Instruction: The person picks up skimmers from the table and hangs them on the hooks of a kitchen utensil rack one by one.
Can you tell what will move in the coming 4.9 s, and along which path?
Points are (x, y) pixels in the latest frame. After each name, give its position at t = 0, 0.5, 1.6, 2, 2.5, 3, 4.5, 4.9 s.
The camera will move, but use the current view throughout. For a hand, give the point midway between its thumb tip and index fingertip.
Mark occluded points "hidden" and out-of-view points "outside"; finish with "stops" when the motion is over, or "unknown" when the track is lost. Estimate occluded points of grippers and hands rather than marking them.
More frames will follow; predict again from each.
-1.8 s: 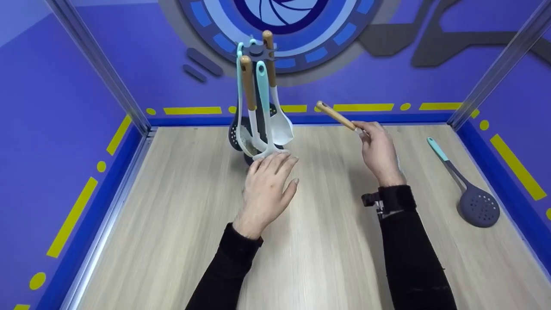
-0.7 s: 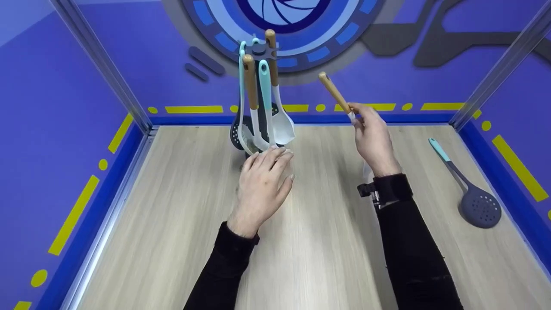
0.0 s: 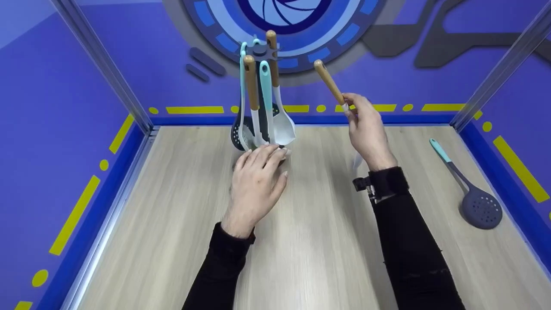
white skimmer with wooden handle: (346, 108) (339, 103) (324, 92) (318, 89) (313, 89) (308, 93) (298, 100) (296, 100)
right hand: (347, 108) (341, 103) (324, 91) (319, 88) (313, 87) (308, 91) (299, 96) (298, 97)

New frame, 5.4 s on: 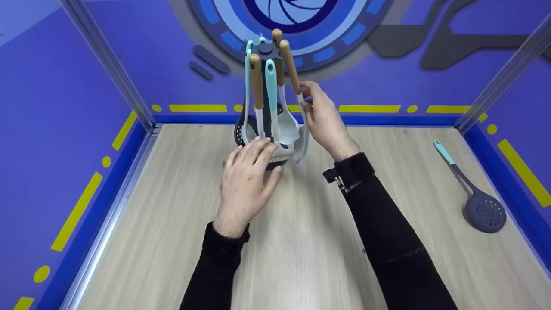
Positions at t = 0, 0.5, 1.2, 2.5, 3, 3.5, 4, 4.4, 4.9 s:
left hand: (281, 159) (284, 161) (292, 164) (311, 177) (316, 181) (321, 185) (327, 189) (329, 193) (332, 196)
right hand: (304, 96) (312, 100) (335, 109) (369, 134) (381, 142) (394, 149) (404, 154) (414, 155) (434, 160)

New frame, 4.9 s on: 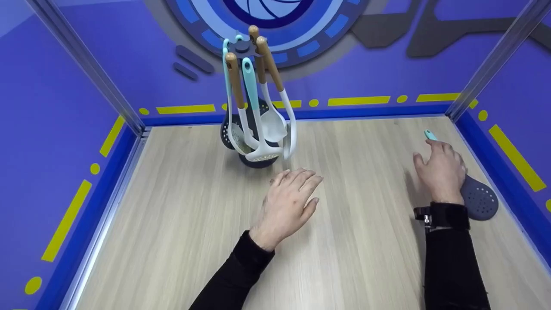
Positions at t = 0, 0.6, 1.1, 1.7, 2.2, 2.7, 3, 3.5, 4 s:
dark gray skimmer with turquoise handle: (461, 174) (461, 174) (459, 174) (458, 174) (452, 172) (460, 163) (459, 158) (453, 150) (441, 141)
left hand: (321, 192) (328, 198) (331, 201) (330, 200) (329, 200) (327, 198) (326, 196) (321, 191) (315, 186)
right hand: (424, 150) (444, 160) (448, 165) (455, 169) (457, 172) (463, 167) (463, 161) (457, 153) (445, 143)

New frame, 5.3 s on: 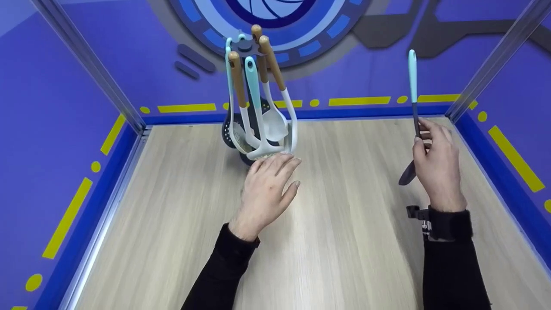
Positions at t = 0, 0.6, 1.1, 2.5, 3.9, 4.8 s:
dark gray skimmer with turquoise handle: (418, 130) (402, 127) (389, 128) (332, 119) (304, 120) (288, 123)
left hand: (301, 174) (293, 169) (287, 165) (265, 156) (257, 153) (257, 153)
right hand: (420, 131) (404, 131) (391, 132) (336, 121) (308, 125) (293, 129)

